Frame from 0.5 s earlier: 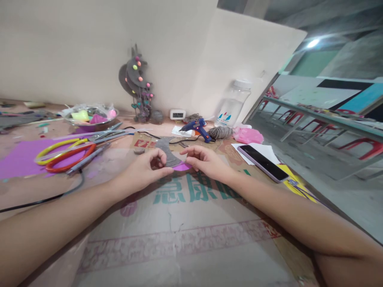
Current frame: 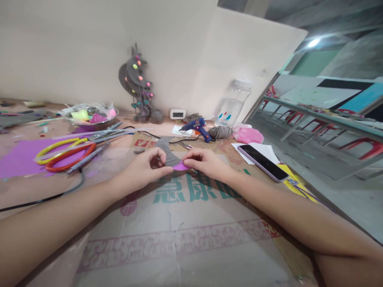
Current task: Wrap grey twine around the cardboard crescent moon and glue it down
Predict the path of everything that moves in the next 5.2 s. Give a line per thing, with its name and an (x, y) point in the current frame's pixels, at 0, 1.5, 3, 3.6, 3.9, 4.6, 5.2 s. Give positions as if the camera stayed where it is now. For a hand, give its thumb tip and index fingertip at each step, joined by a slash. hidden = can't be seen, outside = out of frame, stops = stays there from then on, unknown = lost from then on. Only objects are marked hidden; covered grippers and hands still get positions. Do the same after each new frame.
twine-wrapped purple crescent moon: (171, 157) (175, 159) (175, 159) (175, 158) (173, 154) (169, 152) (173, 165)
left hand: (174, 168)/(163, 165) (172, 164)/(170, 159) (172, 168)/(175, 159) (172, 165)/(175, 158) (169, 160)/(170, 154) (166, 156)/(167, 150) (169, 160)/(172, 162)
right hand: (184, 163)/(184, 165) (182, 159)/(183, 166) (179, 163)/(184, 167) (177, 168)/(182, 165) (197, 143)/(195, 142) (195, 143)/(195, 149) (194, 149)/(188, 153)

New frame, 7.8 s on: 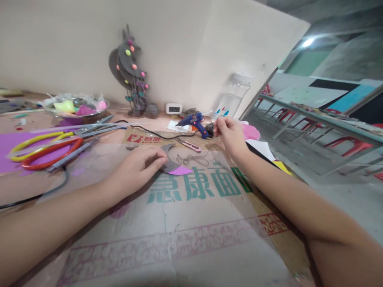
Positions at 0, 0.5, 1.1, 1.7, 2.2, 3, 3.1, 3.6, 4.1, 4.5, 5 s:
twine-wrapped purple crescent moon: (170, 163) (168, 165) (169, 163) (169, 162) (169, 159) (167, 147) (167, 146) (165, 151) (165, 149) (163, 149) (162, 146)
small thread snips: (190, 145) (190, 145) (190, 145) (190, 145) (190, 145) (190, 145) (190, 145) (190, 145) (192, 142) (200, 131) (172, 164)
loose grey twine strand: (194, 161) (184, 161) (184, 157) (195, 163) stops
left hand: (165, 160)/(166, 164) (157, 165)/(171, 157) (158, 166)/(170, 157) (155, 164)/(170, 154) (165, 161)/(169, 144) (166, 154)/(166, 160) (167, 155)/(166, 162) (164, 152)/(163, 161) (162, 150)/(160, 160) (160, 149)/(159, 159) (159, 146)/(158, 157)
right hand: (218, 118)/(216, 126) (193, 143)/(189, 138) (193, 142)/(190, 139) (186, 169)/(187, 163) (187, 170)/(185, 165) (176, 159)/(173, 159) (176, 159)/(176, 163) (187, 146)/(181, 148) (196, 143)/(191, 140) (206, 138)/(198, 134) (181, 168)/(177, 158)

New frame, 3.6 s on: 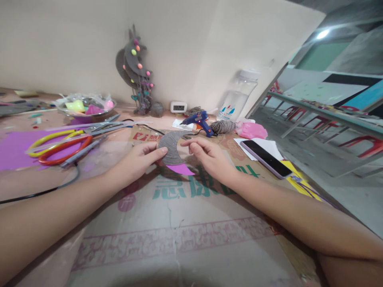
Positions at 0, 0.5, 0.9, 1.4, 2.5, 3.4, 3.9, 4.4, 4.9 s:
small thread snips: (189, 138) (196, 141) (205, 129) (178, 161) (176, 159) (189, 176) (193, 139) (196, 144) (196, 144)
right hand: (191, 144)/(185, 146) (200, 142)/(195, 138) (211, 137)/(203, 132) (186, 166)/(182, 155) (185, 162)/(182, 155) (186, 185)/(181, 174) (199, 140)/(196, 131) (184, 156)/(176, 149) (184, 158)/(184, 163)

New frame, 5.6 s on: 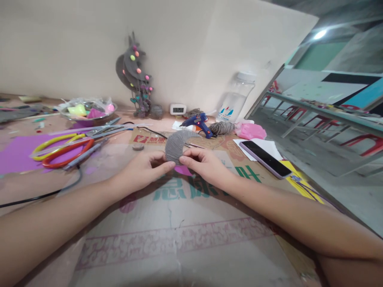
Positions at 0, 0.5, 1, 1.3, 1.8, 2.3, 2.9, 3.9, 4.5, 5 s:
twine-wrapped purple crescent moon: (175, 149) (176, 150) (177, 147) (175, 149) (174, 150) (172, 151) (173, 147) (180, 155) stops
left hand: (175, 164)/(173, 170) (167, 148)/(170, 161) (167, 148)/(167, 158) (172, 154)/(168, 164) (171, 155)/(169, 168) (170, 152)/(171, 163) (171, 154)/(165, 163) (173, 159)/(169, 170) (173, 156)/(173, 168) (174, 159)/(176, 163)
right hand: (180, 158)/(184, 166) (181, 157)/(186, 165) (181, 156)/(186, 164) (180, 158)/(184, 166) (181, 158)/(184, 167) (190, 146)/(185, 153) (197, 145)/(190, 141) (185, 154)/(193, 162) (184, 153)/(192, 161) (184, 150)/(191, 159)

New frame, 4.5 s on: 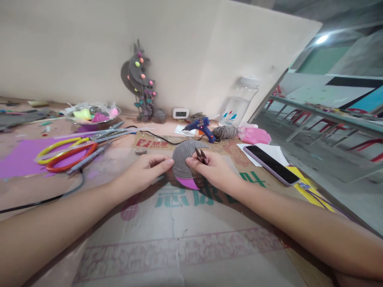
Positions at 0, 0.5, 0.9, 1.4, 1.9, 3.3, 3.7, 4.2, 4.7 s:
twine-wrapped purple crescent moon: (181, 160) (181, 160) (176, 163) (174, 164) stops
small thread snips: (201, 157) (204, 153) (193, 154) (189, 156) (188, 158) stops
left hand: (175, 162)/(175, 174) (177, 164)/(179, 169) (176, 162)/(181, 159) (174, 163)/(178, 154) (173, 164)/(178, 156) (171, 164)/(178, 155) (174, 165)/(181, 155) stops
right hand: (187, 158)/(195, 166) (187, 156)/(194, 164) (194, 156)/(185, 152) (190, 160)/(185, 154) (190, 162)/(185, 156) stops

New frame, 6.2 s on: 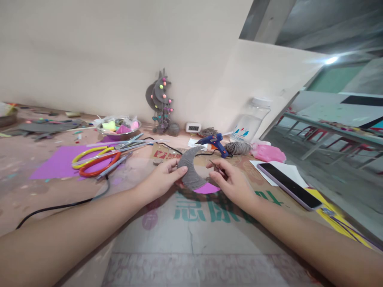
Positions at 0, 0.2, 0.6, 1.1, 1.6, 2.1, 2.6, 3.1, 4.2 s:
twine-wrapped purple crescent moon: (189, 169) (189, 170) (184, 162) (189, 177) (191, 176) (193, 178) (193, 179) (190, 178) (187, 175)
small thread snips: (217, 169) (219, 169) (216, 174) (207, 205) (211, 181) (213, 180) (212, 180) (210, 180) (204, 179)
left hand: (192, 168)/(191, 170) (190, 165)/(190, 171) (186, 161)/(187, 164) (191, 167)/(190, 171) (192, 170)/(184, 185) (193, 178)/(185, 191) (188, 167)/(186, 183) (195, 182)/(184, 191) (191, 180)/(186, 189)
right hand: (210, 171)/(207, 168) (211, 169)/(206, 171) (208, 176)/(212, 179) (202, 202)/(197, 195) (200, 182)/(200, 188) (201, 180)/(203, 188) (202, 182)/(204, 188) (200, 183)/(200, 189) (208, 182)/(203, 175)

